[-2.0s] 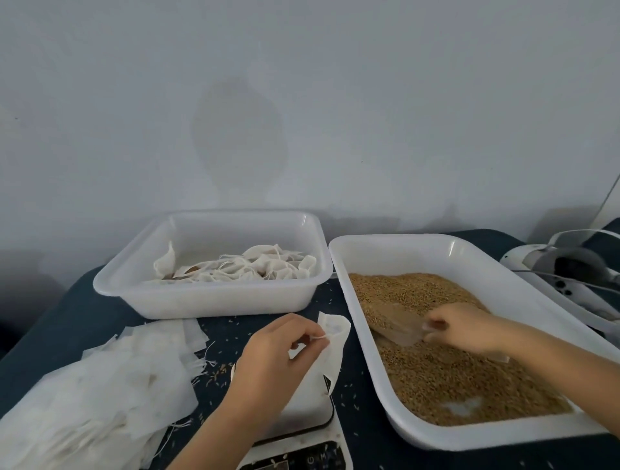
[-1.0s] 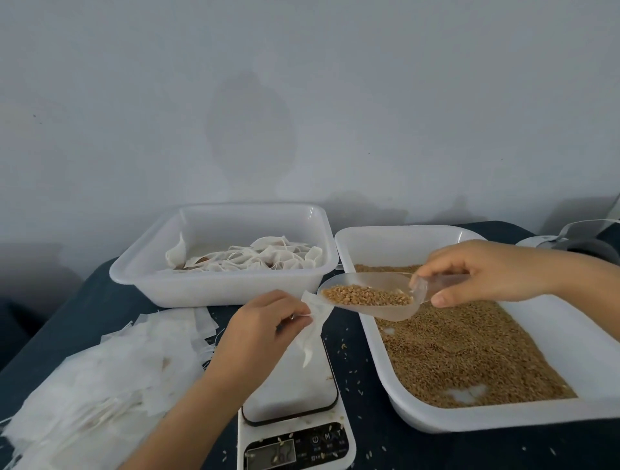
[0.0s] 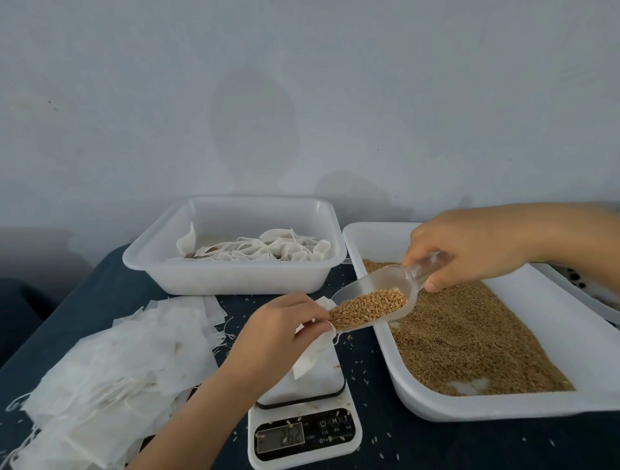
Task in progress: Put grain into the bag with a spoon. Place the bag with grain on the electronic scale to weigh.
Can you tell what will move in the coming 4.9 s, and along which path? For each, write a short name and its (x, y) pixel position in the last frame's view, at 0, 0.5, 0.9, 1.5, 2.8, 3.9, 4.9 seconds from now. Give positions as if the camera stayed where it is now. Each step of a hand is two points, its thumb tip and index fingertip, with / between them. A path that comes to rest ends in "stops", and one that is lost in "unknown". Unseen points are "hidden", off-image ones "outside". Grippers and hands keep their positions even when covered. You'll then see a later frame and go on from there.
clear plastic scoop: (389, 294) (384, 288) (379, 284) (381, 271) (459, 330) hidden (451, 331)
small white drawstring bag: (313, 344) (313, 348) (314, 347) (322, 338) (329, 319) (290, 318) (291, 360)
left hand: (328, 325)/(332, 321) (325, 325)/(328, 322) (322, 323)/(326, 322) (327, 314)/(329, 315) (320, 294)/(332, 301) (285, 305)/(286, 307) (262, 355)/(281, 333)
right hand: (420, 288)/(416, 271) (411, 283)/(397, 275) (405, 278)/(394, 272) (406, 262)/(394, 255) (475, 350)/(480, 344) (283, 303)/(295, 299) (310, 353)/(306, 348)

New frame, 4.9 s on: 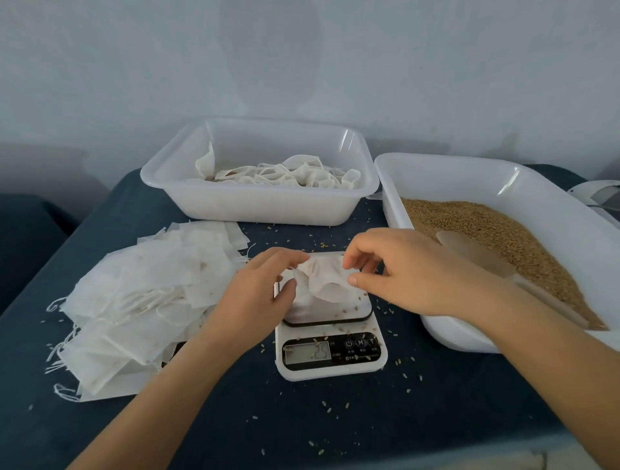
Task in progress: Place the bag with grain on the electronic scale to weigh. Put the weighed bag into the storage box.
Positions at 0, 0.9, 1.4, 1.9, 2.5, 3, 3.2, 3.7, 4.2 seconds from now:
small white drawstring bag: (322, 282) (315, 281) (327, 238) (326, 220) (326, 218) (312, 182) (302, 150) (271, 141) (271, 167)
left hand: (290, 277)/(310, 256) (286, 278)/(309, 265) (338, 255)/(318, 202) (329, 221)/(330, 220) (318, 217)/(318, 236) (317, 200)/(317, 188) (287, 186)/(296, 186) (241, 212)/(251, 212) (215, 222)/(224, 222)
right hand: (343, 276)/(340, 271) (336, 307)/(321, 261) (326, 212)/(343, 221) (319, 189)/(346, 196) (311, 215)/(325, 210) (305, 157)/(321, 158) (300, 123)/(306, 129) (278, 128)/(280, 135) (289, 158)/(278, 161)

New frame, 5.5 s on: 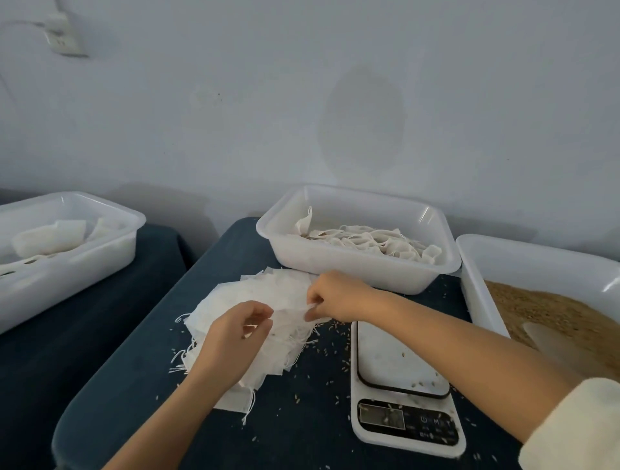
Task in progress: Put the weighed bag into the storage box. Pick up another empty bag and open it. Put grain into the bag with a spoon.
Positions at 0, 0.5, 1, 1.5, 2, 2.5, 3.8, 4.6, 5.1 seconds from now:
clear plastic scoop: (572, 357) (572, 357) (572, 357) (572, 357) (572, 357) (572, 357) (572, 357) (613, 348) outside
small white drawstring bag: (289, 312) (316, 295) (353, 295) (368, 325) (372, 327) (387, 333) (422, 339) (433, 345) (430, 347)
left hand: (269, 320)/(275, 314) (334, 330)/(302, 258) (333, 293)/(333, 280) (384, 315)/(367, 292) (373, 302)/(376, 294) (429, 384)/(391, 266) (411, 330)/(411, 328) (418, 335)/(419, 334) (414, 338)/(417, 336)
right hand: (302, 316)/(318, 312) (310, 289)/(307, 291) (363, 295)/(360, 296) (352, 310)/(356, 283) (383, 311)/(366, 297) (377, 319)/(382, 308) (474, 287)/(464, 282) outside outside

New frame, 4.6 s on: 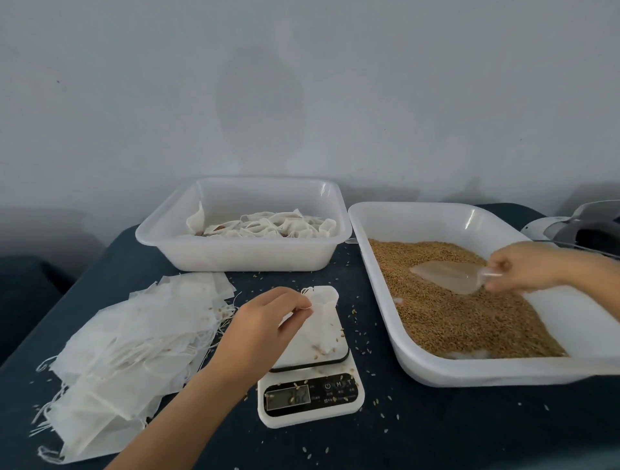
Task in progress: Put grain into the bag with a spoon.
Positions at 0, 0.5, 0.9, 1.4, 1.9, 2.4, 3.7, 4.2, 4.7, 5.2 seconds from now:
clear plastic scoop: (465, 277) (516, 295) (433, 288) (417, 278) (430, 272) (447, 249) (367, 271) (366, 269) (365, 265) (359, 257)
small white drawstring bag: (321, 316) (320, 318) (319, 321) (320, 318) (325, 317) (328, 308) (296, 309) (292, 314) (297, 317) (302, 316)
left hand: (306, 310)/(308, 309) (304, 314)/(307, 311) (303, 315)/(305, 314) (306, 315)/(309, 310) (312, 311)/(314, 311) (316, 307)/(318, 305) (290, 301)/(295, 294) (298, 298)/(304, 296) stops
right hand: (484, 291)/(491, 284) (549, 294)/(537, 279) (451, 297)/(448, 284) (426, 292)/(426, 282) (444, 290)/(442, 283) (466, 264)/(463, 252) (397, 280)/(379, 265) (397, 268)/(374, 250) (392, 258)/(368, 245) (383, 247)/(361, 231)

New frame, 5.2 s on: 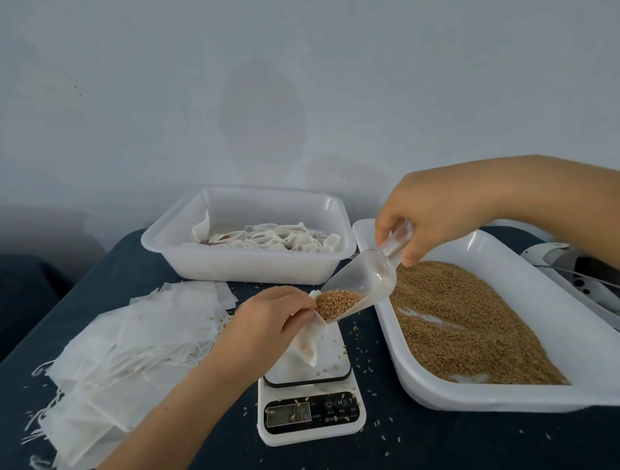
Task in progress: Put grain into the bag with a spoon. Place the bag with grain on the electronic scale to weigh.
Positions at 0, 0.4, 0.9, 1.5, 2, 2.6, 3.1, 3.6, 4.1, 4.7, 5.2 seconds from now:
clear plastic scoop: (370, 276) (364, 268) (376, 259) (461, 304) (461, 314) (461, 326) stops
small white drawstring bag: (308, 331) (312, 335) (308, 332) (302, 305) (308, 320) (304, 323) (303, 328) (315, 339) (311, 344) (308, 343) (317, 346)
left hand: (309, 313)/(314, 309) (310, 314)/(314, 312) (302, 308)/(305, 307) (283, 281)/(290, 282) (296, 293)/(297, 293) (303, 327)/(293, 295) (295, 320)/(302, 323) (301, 332)/(308, 329) (301, 338)/(315, 329) (296, 331)/(313, 320) (298, 344)/(319, 335)
right hand: (393, 267)/(370, 250) (382, 250)/(360, 235) (403, 246)/(380, 230) (472, 330)/(478, 321) (373, 316)/(363, 256) (292, 312)/(288, 303) (291, 310)/(295, 307) (301, 332)/(308, 322) (316, 324)/(312, 317) (323, 344)/(321, 336) (334, 339)/(332, 338)

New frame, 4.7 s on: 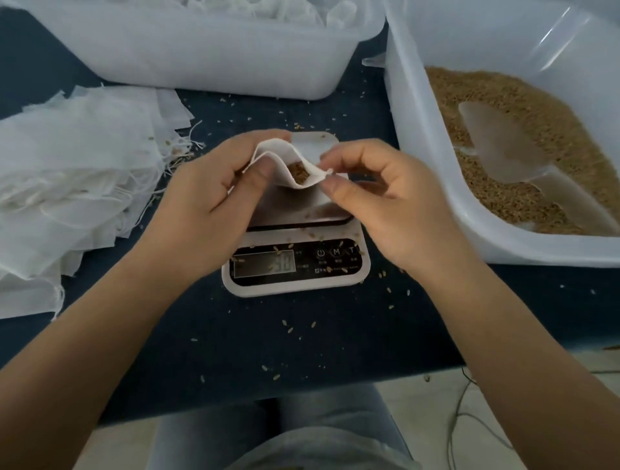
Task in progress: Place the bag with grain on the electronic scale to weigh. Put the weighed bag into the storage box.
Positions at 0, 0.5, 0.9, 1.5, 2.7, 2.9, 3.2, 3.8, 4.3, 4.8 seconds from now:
small white drawstring bag: (289, 171) (304, 179) (299, 180) (290, 219) (284, 120) (278, 112) (281, 104) (282, 37) outside (317, 9)
left hand: (269, 155)/(299, 135) (275, 175)/(310, 163) (266, 183)/(309, 177) (247, 162)/(269, 159) (300, 121)/(288, 85) (279, 106)/(279, 70) (280, 96)/(282, 59) (276, 73)/(278, 58) (214, 87)/(222, 73) (218, 111)/(217, 104)
right hand: (315, 178)/(312, 162) (334, 174)/(330, 171) (331, 176)/(327, 174) (352, 153)/(329, 176) (280, 80)/(277, 91) (275, 70)/(266, 69) (278, 61)/(273, 59) outside outside outside/(325, 2)

